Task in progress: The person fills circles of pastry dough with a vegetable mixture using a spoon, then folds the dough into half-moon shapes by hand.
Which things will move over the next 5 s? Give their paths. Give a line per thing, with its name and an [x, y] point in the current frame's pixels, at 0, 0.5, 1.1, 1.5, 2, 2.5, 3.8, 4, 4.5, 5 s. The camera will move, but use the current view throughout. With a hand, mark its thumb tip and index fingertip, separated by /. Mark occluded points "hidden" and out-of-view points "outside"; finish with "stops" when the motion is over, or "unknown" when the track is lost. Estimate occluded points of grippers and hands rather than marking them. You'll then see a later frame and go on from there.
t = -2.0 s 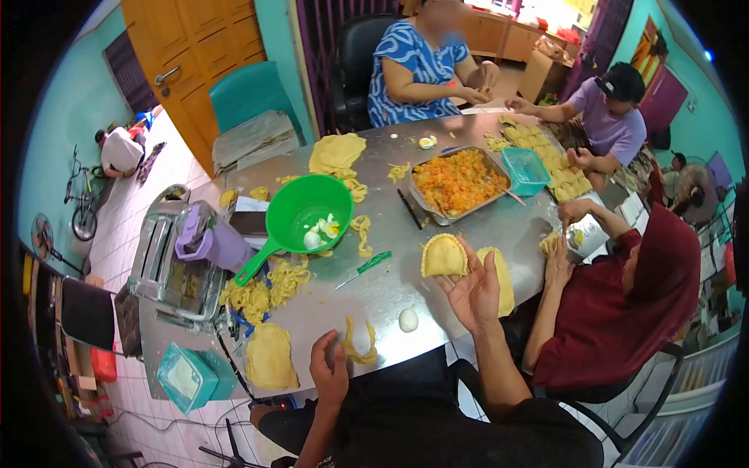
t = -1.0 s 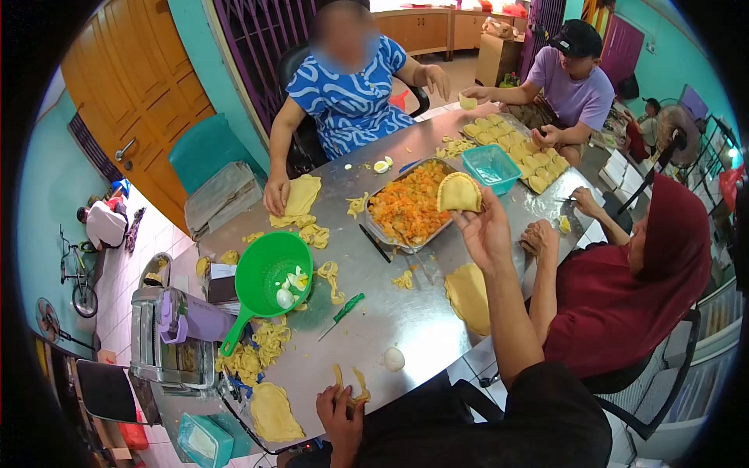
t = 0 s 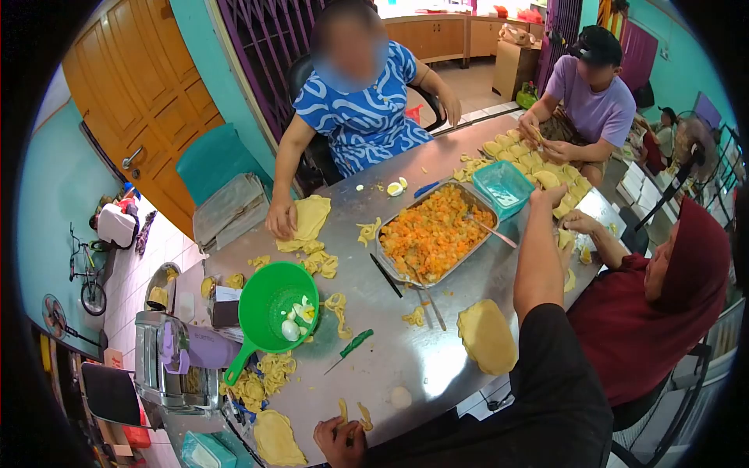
crimped half-moon pastry: [545, 179] [536, 165] [523, 205] [521, 212] [517, 225] stops
strip of dough trimmings: [356, 418] [354, 416] [354, 420] [351, 404] [283, 398] [261, 389] hidden hidden hidden hidden
oval dough sheet: [277, 440] [277, 440] [277, 440] [277, 440] [277, 440] [277, 440] [272, 436] [273, 435] [270, 435] [262, 409]
left hand: [357, 426]/[352, 423] [357, 425]/[352, 422] [370, 433]/[354, 426] [353, 417]/[345, 411] [236, 401]/[230, 388] [271, 462]/[266, 456] outside/[278, 461] outside/[280, 461] [268, 456]/[261, 451] [277, 458]/[255, 451]
right hand: [564, 183]/[557, 182] [557, 164]/[546, 158] [538, 189]/[530, 188] [521, 173]/[514, 163] [331, 393]/[326, 379] [266, 380]/[265, 371] [294, 464]/[286, 458] [294, 464]/[291, 459] [281, 449]/[281, 441] [248, 393]/[252, 393]

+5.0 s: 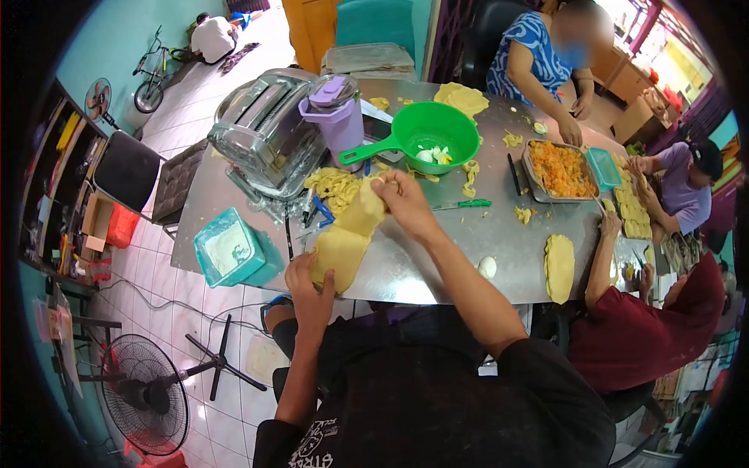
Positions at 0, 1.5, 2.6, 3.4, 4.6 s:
oval dough sheet: [364, 211] [439, 246] [448, 236] stops
boiled egg half: [487, 268] [488, 265] [461, 259] [471, 261] [474, 255]
green-handled knife: [463, 205] [463, 205] [463, 205] [490, 271] [474, 281]
left hand: [331, 275]/[312, 255] [426, 284]/[423, 271] [459, 263]/[459, 251] [473, 265]/[474, 252] [477, 259]/[476, 246]
right hand: [375, 181]/[375, 186] [483, 266]/[484, 247] [484, 211]/[488, 196] [490, 285]/[502, 269] [475, 287]/[484, 271]

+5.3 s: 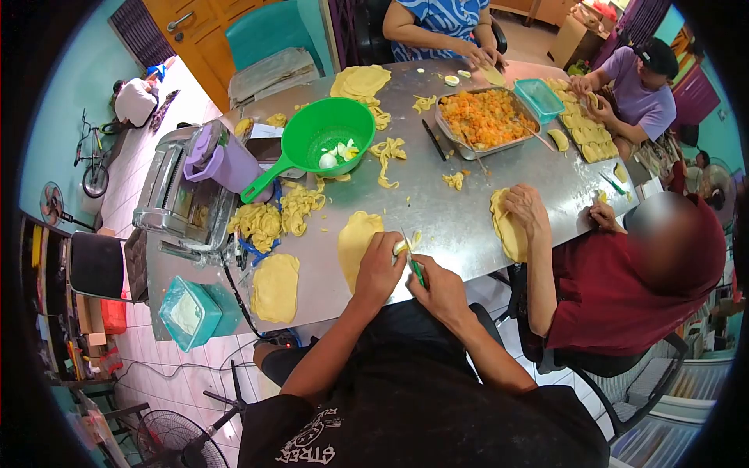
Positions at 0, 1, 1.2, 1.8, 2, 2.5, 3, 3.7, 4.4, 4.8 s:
green-handled knife: [413, 263] [409, 272] [410, 274] [409, 275] [409, 276] [411, 276] [410, 277] [408, 275] [441, 228] [440, 233]
metal spoon: [476, 157] [476, 157] [476, 157] [476, 157] [476, 157] [476, 157] hidden hidden hidden [465, 146]
small boiled egg slice: hidden hidden hidden hidden hidden hidden [393, 256] [376, 269] [368, 281] [366, 280]
left hand: [404, 252]/[399, 240] [399, 255]/[395, 243] [400, 257]/[395, 244] [396, 261]/[392, 249] [396, 262]/[393, 250] [393, 264]/[391, 251] [392, 262]/[390, 251] [382, 275]/[380, 263] [372, 289]/[365, 278] [371, 287]/[358, 279]
right hand: [412, 276]/[416, 256] [407, 283]/[411, 264] [410, 286]/[413, 269] [409, 287]/[410, 269] [410, 290]/[411, 272] [411, 290]/[415, 271] [411, 291]/[411, 273] [411, 292]/[413, 272] [443, 242]/[450, 223] [478, 151]/[482, 142]

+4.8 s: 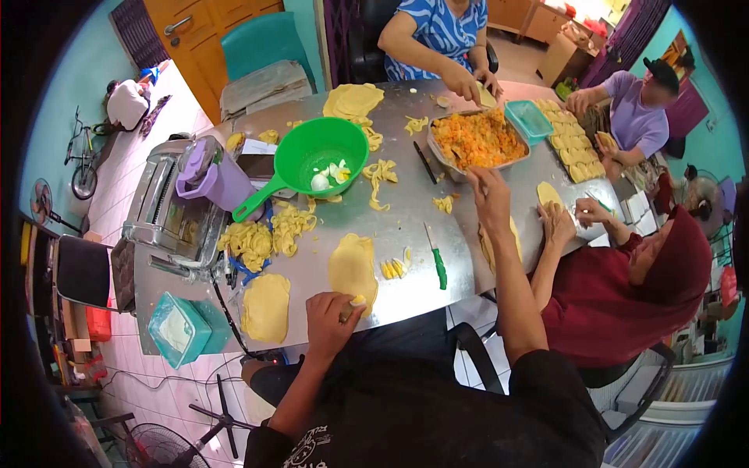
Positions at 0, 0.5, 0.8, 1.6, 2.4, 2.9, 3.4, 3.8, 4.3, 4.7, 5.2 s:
metal spoon: [458, 172] [488, 161] [484, 159] [370, 282] [480, 161] [474, 168] [474, 168] [474, 168] hidden hidden hidden
left hand: [363, 309]/[350, 301] [361, 308]/[349, 304] [361, 308]/[349, 304] [367, 298]/[366, 285] [337, 292]/[336, 283] [348, 299]/[345, 292] [339, 295]/[349, 280] [336, 311]/[342, 289] [349, 322]/[339, 295] [359, 321]/[339, 297] [334, 298]/[326, 284]
right hand: [469, 176]/[473, 167] [504, 162]/[504, 167] [505, 154]/[496, 162] [401, 252]/[394, 268] [497, 150]/[509, 150] [356, 286]/[356, 283] [362, 258]/[359, 255] [374, 289]/[359, 280] [379, 311]/[359, 289] [388, 314]/[372, 290] [354, 247]/[357, 236]

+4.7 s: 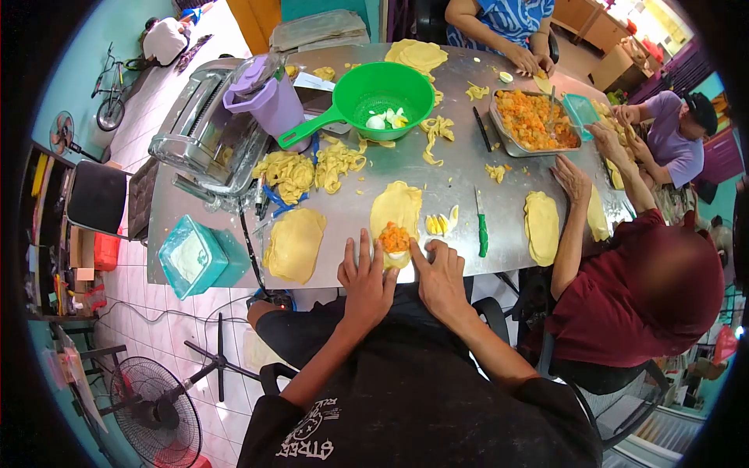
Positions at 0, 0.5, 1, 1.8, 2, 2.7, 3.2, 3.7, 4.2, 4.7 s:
oval dough sheet: [396, 221] [394, 223] [398, 247] stops
left hand: [393, 273]/[377, 244] [373, 244]/[368, 227] [390, 252]/[390, 240] [395, 287]/[393, 267] [393, 288]/[390, 265] [417, 277]/[374, 234] [407, 273]/[378, 233] [401, 286]/[375, 247] [398, 291]/[390, 269] [400, 289]/[399, 267]
right hand: [424, 271]/[414, 242] [400, 196]/[405, 186] [410, 252]/[403, 235] [405, 294]/[402, 268] [408, 294]/[405, 264] unknown

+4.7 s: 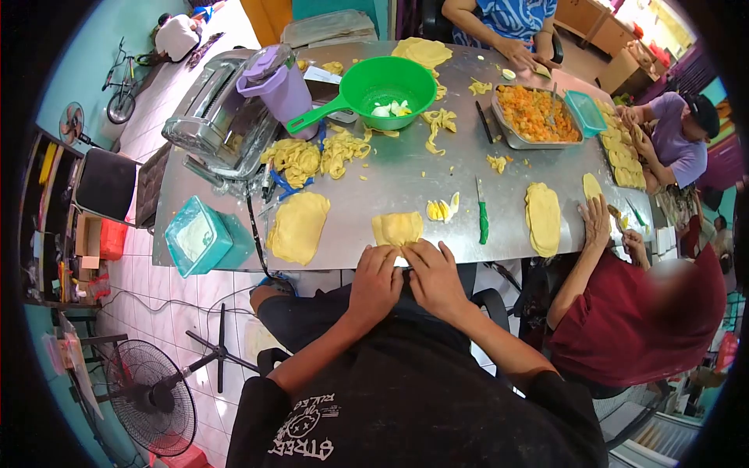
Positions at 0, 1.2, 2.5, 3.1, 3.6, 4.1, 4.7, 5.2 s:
oval dough sheet: [398, 230] [406, 234] [398, 232] [398, 232] [398, 232] [412, 228] [401, 207] [403, 222]
green-handled knife: [482, 212] [486, 216] [417, 257] [427, 220] [437, 183] [446, 148] stops
left hand: [399, 272]/[399, 250] [405, 230]/[398, 211] [382, 259]/[380, 250] [394, 273]/[396, 258] [392, 263]/[390, 250] [412, 238]/[400, 219] [396, 210]/[400, 202] [403, 229]/[406, 213]
right hand: [412, 276]/[407, 249] [482, 224]/[494, 221] [436, 276]/[418, 257] [446, 223]/[434, 225] [438, 158]/[425, 160] [471, 185]/[467, 166] [440, 210]/[435, 194] [427, 218]/[420, 219]

